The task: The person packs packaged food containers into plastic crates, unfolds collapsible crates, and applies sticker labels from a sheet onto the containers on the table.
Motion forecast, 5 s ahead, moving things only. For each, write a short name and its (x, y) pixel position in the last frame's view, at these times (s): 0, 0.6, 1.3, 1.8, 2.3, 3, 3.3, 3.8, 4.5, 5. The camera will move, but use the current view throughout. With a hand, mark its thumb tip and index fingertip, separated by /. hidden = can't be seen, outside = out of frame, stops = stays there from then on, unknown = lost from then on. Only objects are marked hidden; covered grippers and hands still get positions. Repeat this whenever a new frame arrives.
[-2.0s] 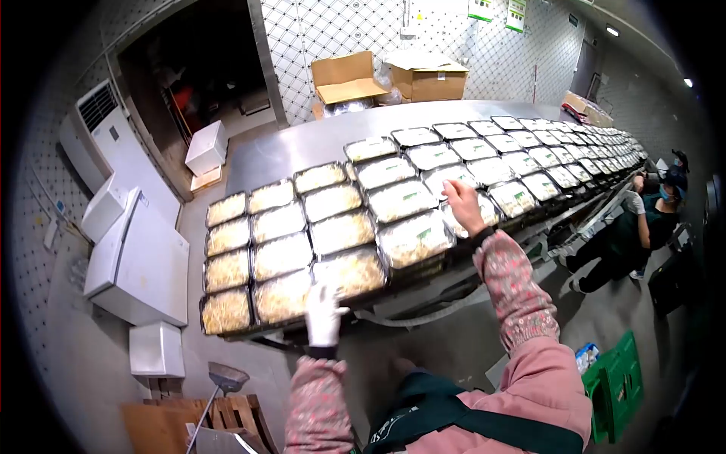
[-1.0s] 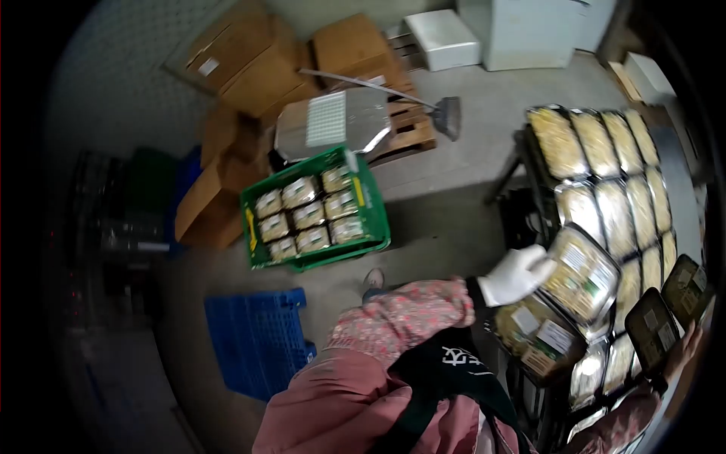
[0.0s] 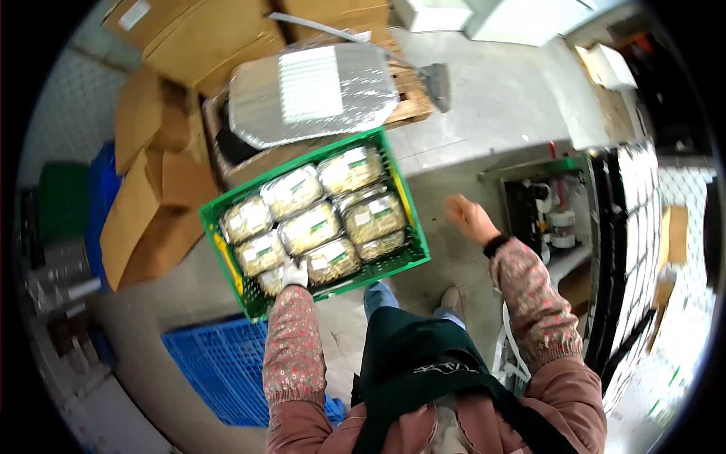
black bean sprout tray with clear lid: (641, 319) (641, 319) (639, 312) (664, 320) (487, 241) (382, 233) (375, 209) (367, 209) stops
black bean sprout tray with clear lid: (630, 334) (630, 334) (625, 321) (648, 340) (492, 301) (399, 268) (407, 252) (429, 260) (456, 269) (343, 229)
black bean sprout tray with clear lid: (615, 349) (615, 349) (610, 337) (629, 321) (302, 327) (280, 284) stops
black bean sprout tray with clear lid: (597, 368) (597, 368) (591, 356) (610, 365) (329, 360) (288, 306) (298, 326) (357, 301) (367, 322) (269, 283)
left hand: (303, 260)/(283, 253) (624, 286)/(626, 277) (623, 341)/(616, 337) (631, 337)/(623, 339) (284, 360)/(283, 354) (259, 298)/(260, 307) (279, 296)/(284, 294) (350, 261)/(352, 247) (359, 284)/(360, 281) (252, 299)/(247, 288)
right hand: (448, 215)/(450, 204) (615, 392)/(613, 390) (640, 334)/(636, 335) (670, 341)/(669, 337) (538, 259)/(535, 260) (410, 231)/(411, 232) (409, 205)/(409, 210) (431, 213)/(434, 212) (476, 230)/(480, 233) (369, 223)/(365, 211)

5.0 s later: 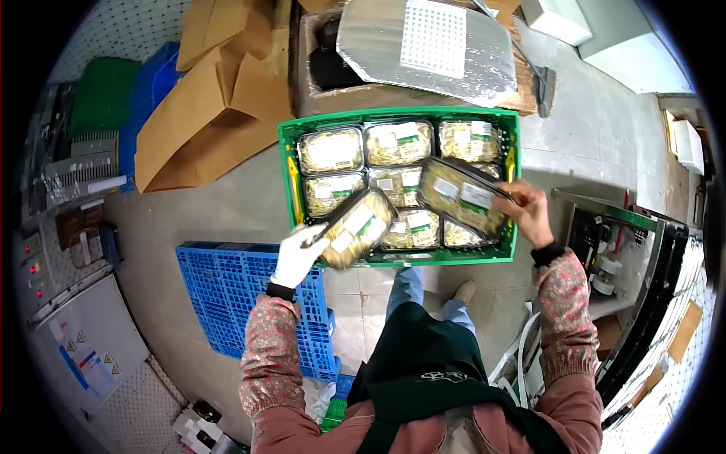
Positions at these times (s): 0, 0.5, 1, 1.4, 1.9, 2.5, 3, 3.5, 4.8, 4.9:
black bean sprout tray with clear lid: (463, 197) (323, 144) stops
black bean sprout tray with clear lid: (356, 228) (331, 188) (333, 193) (335, 200) (332, 192) stops
black bean sprout tray with clear lid: (621, 431) (621, 431) (621, 431) (621, 431) (621, 431) (621, 431) (616, 430) (623, 419) (661, 378) (661, 390)
black bean sprout tray with clear lid: (610, 438) (610, 438) (610, 438) (610, 438) (610, 438) (610, 438) (606, 429) (611, 420) (639, 394) (637, 408)
black bean sprout tray with clear lid: (597, 446) (597, 446) (597, 446) (597, 446) (597, 446) (597, 446) (592, 439) (592, 439) (599, 434) (615, 435)
black bean sprout tray with clear lid: (582, 453) (582, 453) (582, 453) (582, 453) (582, 453) (582, 453) (573, 436) (575, 439) (575, 438) (589, 442)
left hand: (326, 241)/(324, 227) (310, 218)/(314, 212) (354, 254)/(346, 258) (332, 215)/(299, 205) (352, 221)/(351, 213) (633, 368)/(637, 356) (625, 415)/(624, 404) (632, 406)/(633, 399) (661, 362)/(658, 358) (662, 371)/(658, 366)
right hand: (498, 202)/(498, 188) (357, 167)/(339, 162) (373, 206)/(377, 193) (358, 220)/(369, 203) (386, 167)/(387, 163) outside (579, 449)/(575, 452) (582, 449)/(578, 452) (592, 449)/(594, 446) (608, 450)/(610, 445)

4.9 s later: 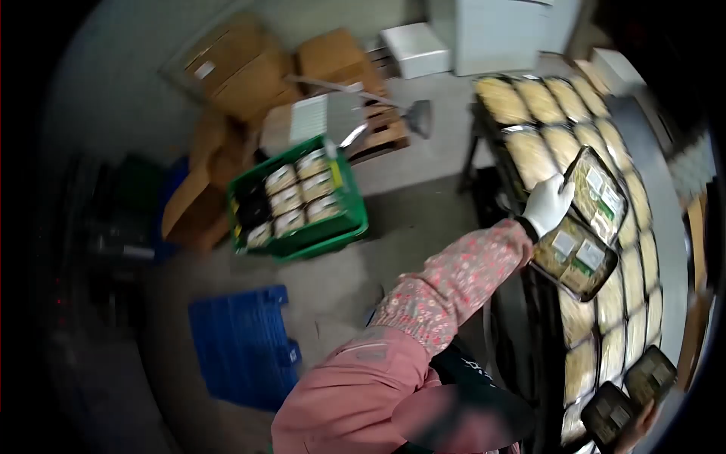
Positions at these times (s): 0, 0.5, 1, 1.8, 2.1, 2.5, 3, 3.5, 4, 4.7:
black bean sprout tray with clear lid: (597, 195) (234, 214) (228, 251) (249, 232) (235, 222) (234, 222) (248, 222) (254, 234) (253, 221) (253, 221)
black bean sprout tray with clear lid: (573, 258) (240, 243) (244, 264) (257, 201) (237, 185) (232, 190) (256, 166) (280, 157) (278, 154) (271, 204)
black bean sprout tray with clear lid: (650, 376) (280, 153) (274, 173) stops
black bean sprout tray with clear lid: (609, 414) (299, 170) (281, 206) (283, 209) (283, 209) (283, 209) (283, 209) (283, 209) (282, 200) (277, 192)
left hand: (571, 183)/(564, 188) (233, 234)/(234, 241) (222, 272)/(223, 278) (235, 242)/(237, 248) (224, 233)/(226, 236) (221, 241)/(221, 235) (243, 238)/(243, 226) (254, 249)/(249, 250) (279, 208)/(265, 188) (278, 227)/(274, 207)
right hand: (651, 404)/(653, 397) (304, 151)/(312, 148) (287, 186)/(289, 184) (288, 199)/(301, 196) (275, 202)/(269, 186) (271, 203)/(256, 196) (296, 183)/(295, 166) (320, 178)/(317, 155) (314, 177)/(312, 155) (292, 186)/(283, 177)

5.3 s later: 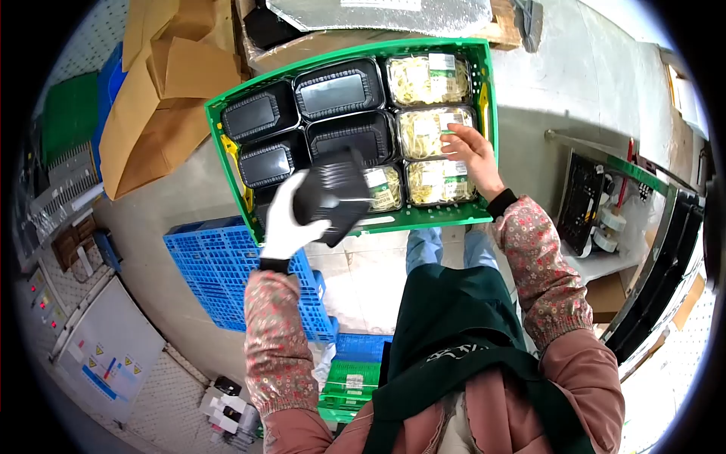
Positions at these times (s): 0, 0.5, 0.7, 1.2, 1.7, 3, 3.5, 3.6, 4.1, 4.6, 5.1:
black bean sprout tray with clear lid: (332, 195) (271, 235) (285, 236) (304, 242) (313, 259) (277, 221) stops
black bean sprout tray with clear lid: (351, 137) (343, 143) (346, 152) (429, 107) stops
small white sticker label: hidden hidden hidden (347, 180) (347, 180) (343, 190) (348, 170) (349, 163) (369, 237) (351, 274) (347, 228)
small white sticker label: hidden hidden hidden (349, 191) (349, 191) hidden hidden hidden (357, 224) (354, 253) (351, 281)
left hand: (328, 221)/(304, 176) (255, 246)/(272, 223) (264, 255)/(279, 232) (283, 266)/(292, 245) (297, 280)/(302, 262) (250, 266)/(247, 252) (268, 231)/(237, 240) (260, 245)/(228, 253) (349, 227)/(355, 221) (323, 277)/(317, 267) (345, 287)/(347, 285)
right hand: (453, 139)/(448, 128) (375, 165)/(350, 126) (376, 159)/(364, 118) (485, 120)/(466, 126) (392, 187)/(393, 172) (352, 184)/(344, 183) (365, 163)/(366, 162) (359, 167)/(366, 164) (369, 231)/(372, 230) (352, 265)/(356, 264) (345, 193)/(337, 196)

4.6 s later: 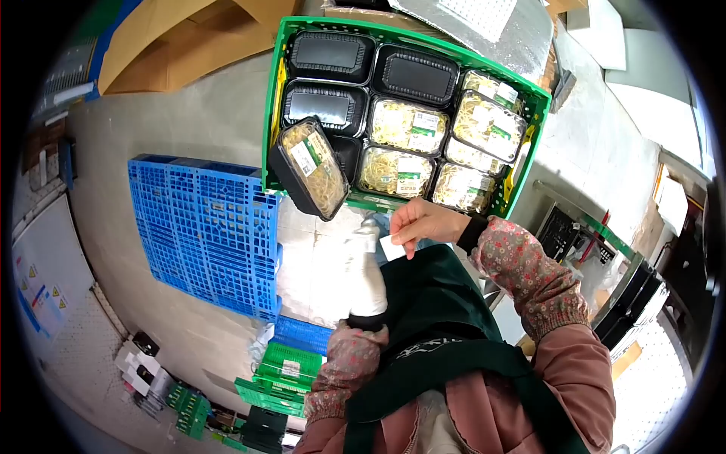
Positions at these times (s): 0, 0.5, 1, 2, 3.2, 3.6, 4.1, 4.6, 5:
small white sticker label: (392, 246) (387, 201) (383, 168) (379, 154) hidden (381, 170) stops
small white sticker label: (388, 228) (376, 256) (384, 257) (381, 258) (351, 256) (348, 255) (354, 251) (360, 248) (358, 246)
left hand: (363, 242)/(357, 230) (372, 260)/(375, 259) (380, 261)/(381, 259) (375, 260)/(378, 258) (345, 259)/(347, 256) (342, 257)/(345, 255) (349, 254)/(352, 251) (354, 250)/(359, 248) (352, 248)/(357, 245)
right hand: (401, 237)/(401, 237) (389, 168)/(380, 167) (395, 167)/(388, 166) (390, 160)/(387, 155) (378, 172)/(380, 170) (385, 174)/(387, 166) (387, 171)/(385, 163) (376, 170)/(374, 169) (381, 163)/(381, 161)

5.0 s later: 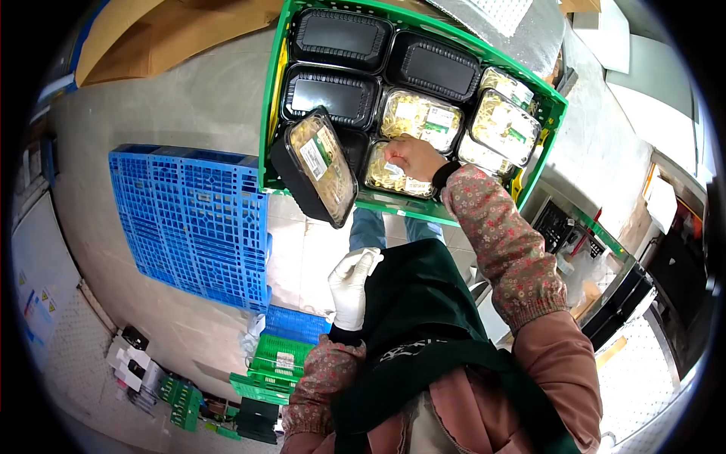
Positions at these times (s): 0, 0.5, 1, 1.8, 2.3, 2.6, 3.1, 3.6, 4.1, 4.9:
black bean sprout tray with clear lid: (318, 167) (318, 167) (318, 167) (316, 166) (354, 171) (353, 164) (364, 175) (342, 213) (357, 200) (365, 199)
small white sticker label: (373, 254) (370, 252) (365, 228) (358, 187) (395, 178) (394, 189) (393, 194) (377, 229) (398, 214) hidden
left hand: (368, 258)/(373, 254) (355, 252)/(364, 248) (358, 244)/(366, 233) (323, 181)/(274, 157) (353, 187)/(314, 161) (370, 196)/(318, 185) (387, 203)/(345, 182) (367, 242)/(335, 219) (383, 227)/(350, 206) (397, 225)/(358, 203)
right hand: (392, 160)/(392, 159) (390, 169)/(390, 159) (386, 240)/(380, 227) (368, 184)/(361, 178) (406, 177)/(404, 172) (409, 191)/(406, 189) (396, 195)/(412, 192) (390, 221)/(397, 190) (409, 221)/(425, 185) (401, 214)/(412, 200)

